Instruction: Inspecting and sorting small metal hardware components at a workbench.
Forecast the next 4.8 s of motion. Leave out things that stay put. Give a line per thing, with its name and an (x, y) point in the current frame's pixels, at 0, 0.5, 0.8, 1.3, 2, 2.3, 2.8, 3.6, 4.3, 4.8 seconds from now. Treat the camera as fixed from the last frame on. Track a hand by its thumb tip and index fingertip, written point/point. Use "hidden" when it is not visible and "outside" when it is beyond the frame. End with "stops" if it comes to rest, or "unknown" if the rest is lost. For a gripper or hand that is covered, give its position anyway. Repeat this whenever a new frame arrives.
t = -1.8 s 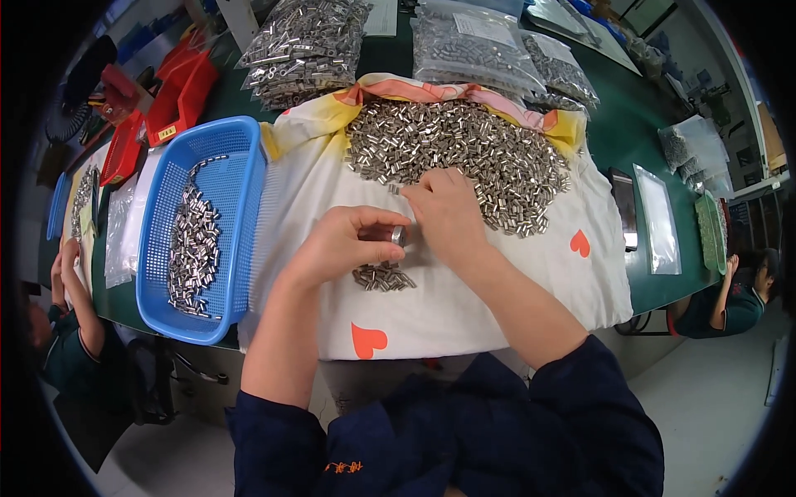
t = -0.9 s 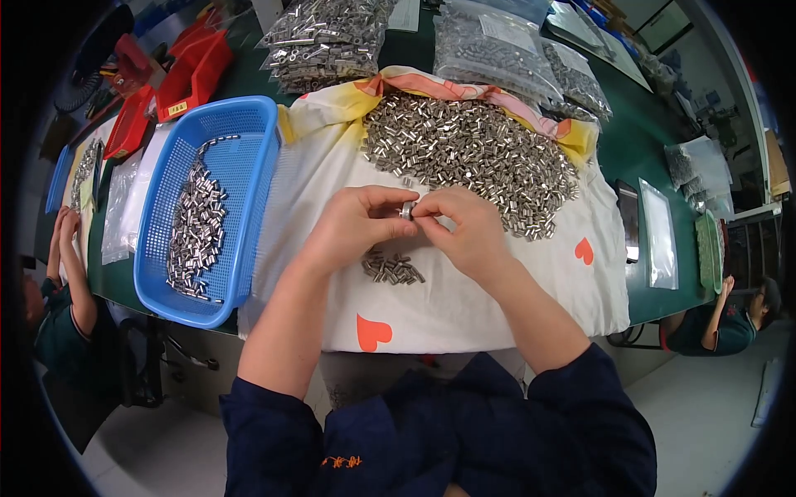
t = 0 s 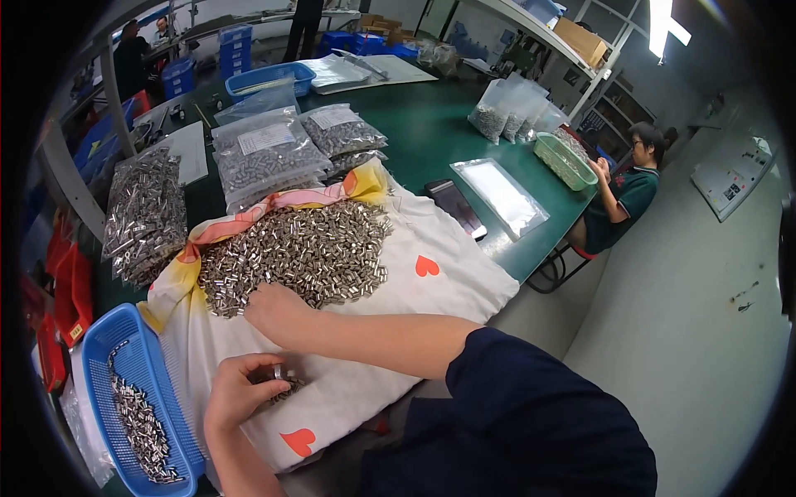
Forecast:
silver metal ring gauge: (279, 373) (266, 343) (259, 339) (262, 338) (278, 363) (257, 339) (260, 338) (271, 348) (260, 339) (278, 354)
left hand: (287, 386)/(282, 363) (275, 356)/(269, 334) (264, 352)/(256, 328) (271, 351)/(261, 328) (285, 376)/(279, 350) (267, 352)/(261, 331) (268, 349)/(259, 327) (279, 362)/(273, 338) (267, 348)/(260, 328) (285, 370)/(279, 347)
right hand: (261, 322)/(262, 320) (272, 314)/(265, 312) (271, 338)/(268, 333) (273, 343)/(271, 335) (281, 309)/(279, 304) (276, 325)/(275, 320) (272, 338)/(272, 336) (285, 312)/(285, 311) (272, 339)/(271, 335) (275, 310)/(271, 304)

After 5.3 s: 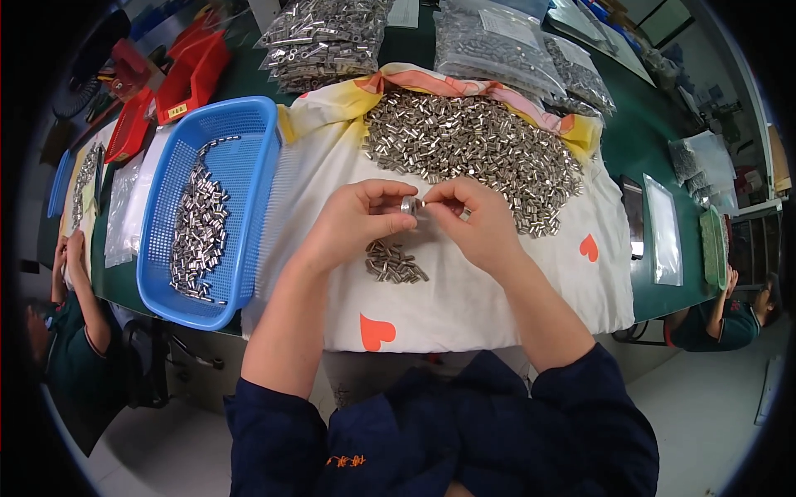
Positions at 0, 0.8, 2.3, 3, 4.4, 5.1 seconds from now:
silver metal ring gauge: (408, 205) (431, 215) (390, 207) (407, 231) (410, 209) (406, 207)
left hand: (411, 222)/(413, 196) (432, 237)/(434, 210) (391, 224)/(396, 189) (407, 249)/(415, 223) (412, 226)/(414, 199) (409, 221)/(414, 194)
right hand: (435, 208)/(435, 203) (448, 215)/(450, 205) (412, 218)/(410, 210) (467, 178)/(467, 173) (425, 221)/(429, 217) (425, 215)/(424, 209)

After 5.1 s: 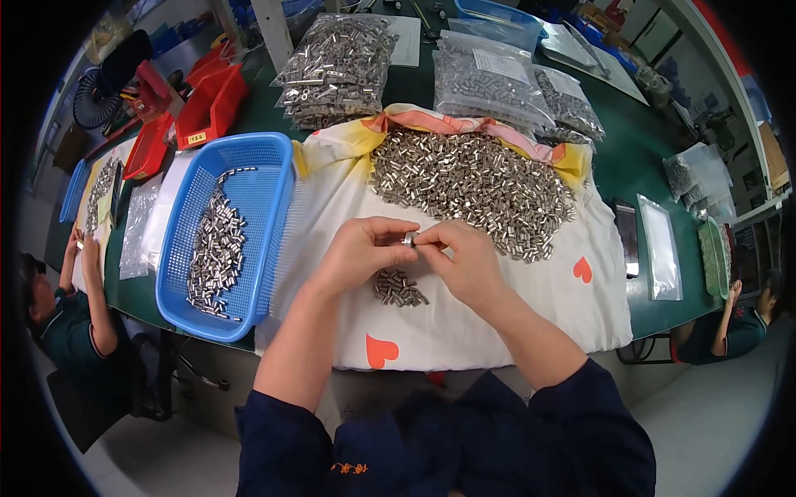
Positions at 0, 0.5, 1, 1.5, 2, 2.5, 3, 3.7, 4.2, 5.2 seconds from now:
silver metal ring gauge: (408, 240) (404, 264) (411, 252) (413, 254) (422, 282) (422, 264) (403, 240) (401, 253) (412, 265) (408, 239)
left hand: (411, 253)/(415, 228) (409, 277)/(416, 253) (410, 268)/(415, 243) (410, 273)/(418, 250) (419, 304)/(428, 278) (419, 278)/(428, 254) (404, 256)/(408, 229) (404, 269)/(412, 245) (412, 282)/(421, 258) (408, 252)/(412, 226)
right hand: (425, 247)/(424, 242) (446, 227)/(440, 216) outside outside (428, 208)/(427, 202) (432, 212)/(434, 207) (420, 249)/(418, 240) (420, 249)/(420, 241) (440, 228)/(440, 223) (421, 245)/(420, 240)

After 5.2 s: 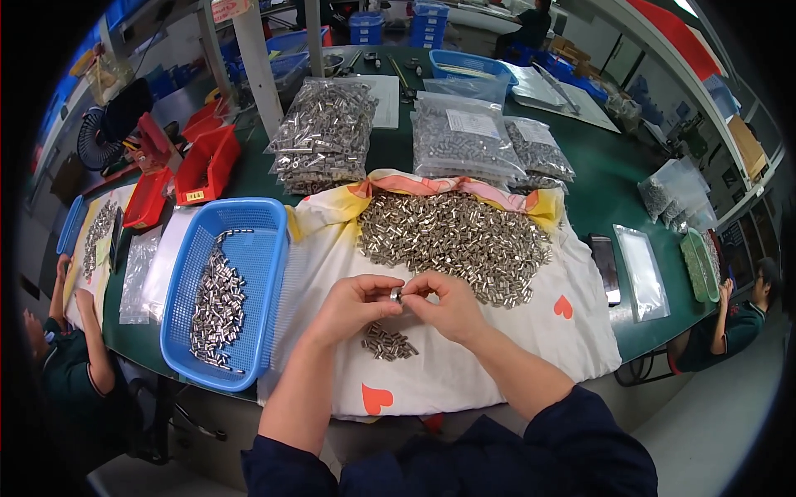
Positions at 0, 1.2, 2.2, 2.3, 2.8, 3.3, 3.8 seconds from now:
silver metal ring gauge: (396, 294) (395, 304) (405, 312) (406, 313) (405, 314) (407, 309) (399, 290)
left hand: (396, 306)/(399, 282) (399, 316)/(403, 295) (407, 328)/(411, 305) (407, 328)/(411, 304) (407, 329)/(412, 306) (407, 324)/(411, 300) (398, 304)/(403, 279)
right hand: (408, 299)/(407, 294) (405, 308)/(407, 299) (432, 282)/(430, 279) (432, 282)/(430, 280) (424, 286)/(424, 283) (427, 286)/(424, 282) (410, 296)/(409, 290)

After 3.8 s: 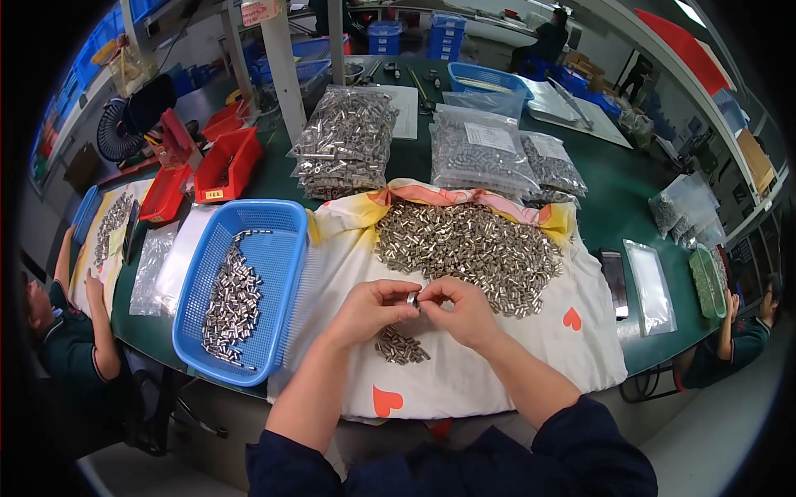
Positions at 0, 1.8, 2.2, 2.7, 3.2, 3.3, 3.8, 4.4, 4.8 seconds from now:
silver metal ring gauge: (413, 298) (414, 303) (413, 315) (422, 323) (422, 322) (422, 321) (410, 295) (411, 300) (405, 323)
left hand: (412, 312)/(417, 288) (415, 313)/(416, 293) (414, 327)/(419, 305) (421, 340)/(427, 317) (423, 339)/(428, 316) (423, 337)/(427, 315) (412, 308)/(415, 287) (413, 312)/(415, 292) (408, 338)/(415, 317)
right hand: (424, 305)/(423, 299) (423, 308)/(424, 303) (426, 311)/(427, 303) (431, 289)/(431, 286) (431, 290)/(430, 286) (432, 289)/(430, 285) (428, 299)/(421, 291) (423, 309)/(422, 302) (448, 276)/(446, 271)

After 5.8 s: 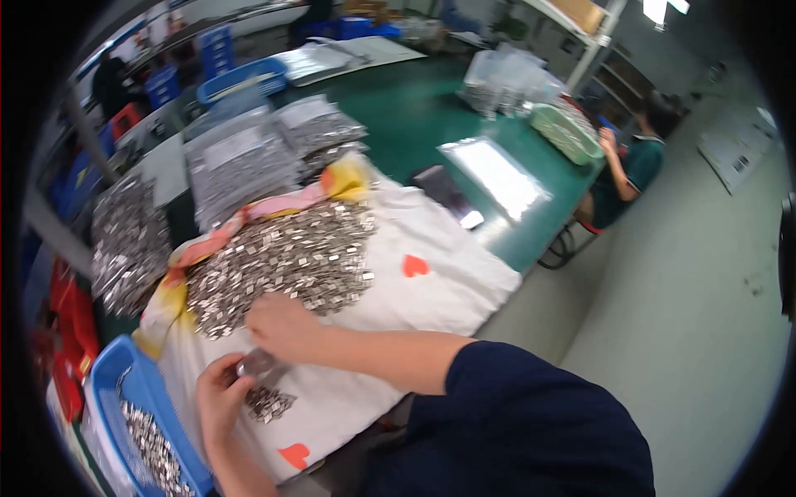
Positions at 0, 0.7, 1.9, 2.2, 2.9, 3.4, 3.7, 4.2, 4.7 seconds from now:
silver metal ring gauge: (243, 369) (251, 348) (275, 376) (266, 365) (254, 349) (260, 356) (276, 369) stops
left hand: (253, 379)/(243, 354) (259, 359)/(250, 336) (284, 390)/(278, 367) (276, 380)/(270, 358) (260, 358)/(252, 336) (267, 369)/(261, 347) (285, 383)/(279, 359) stops
right hand: (259, 332)/(260, 329) (261, 353)/(259, 348) (275, 301)/(271, 298) (275, 337)/(269, 333) (263, 352)/(260, 345) (268, 339)/(268, 335) (288, 312)/(287, 309) stops

